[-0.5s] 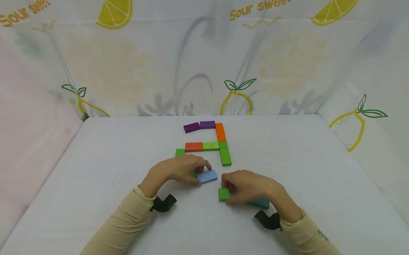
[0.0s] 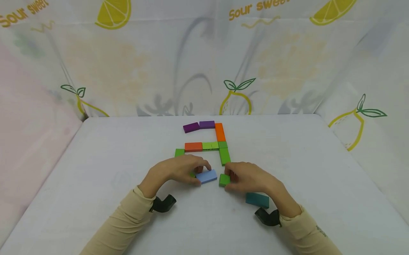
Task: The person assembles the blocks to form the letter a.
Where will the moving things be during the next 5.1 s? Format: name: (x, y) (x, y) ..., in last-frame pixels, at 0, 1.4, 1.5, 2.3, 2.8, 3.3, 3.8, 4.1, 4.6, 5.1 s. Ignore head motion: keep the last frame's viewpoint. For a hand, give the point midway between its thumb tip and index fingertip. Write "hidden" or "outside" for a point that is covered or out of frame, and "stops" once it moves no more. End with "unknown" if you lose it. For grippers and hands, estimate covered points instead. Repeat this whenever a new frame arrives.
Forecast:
small green square block: (225, 180) (226, 171) stops
left hand: (202, 179) (204, 179) (205, 179) (205, 178) (194, 171) (181, 172) (184, 173) (185, 172) (186, 171) (176, 156)
right hand: (223, 185) (226, 175) (226, 175) (226, 174) (226, 173) (214, 175) (212, 177) stops

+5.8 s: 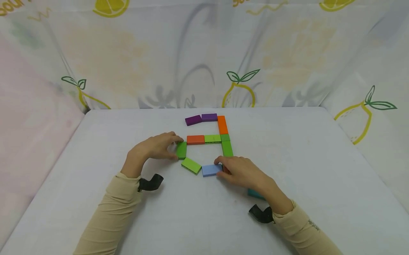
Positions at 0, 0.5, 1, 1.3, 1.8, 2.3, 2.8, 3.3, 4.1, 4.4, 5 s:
teal rectangular block: (256, 194) (256, 194) (256, 194) (256, 194) (256, 194) (256, 194) (256, 191) (255, 191) (250, 180) (247, 174) (245, 169)
left hand: (176, 151) (176, 151) (176, 151) (177, 151) (179, 142) (176, 137) (179, 143) stops
right hand: (213, 171) (213, 171) (213, 172) (214, 171) (235, 177) (248, 191) (251, 194) (250, 191) (244, 181) (242, 176) (239, 171)

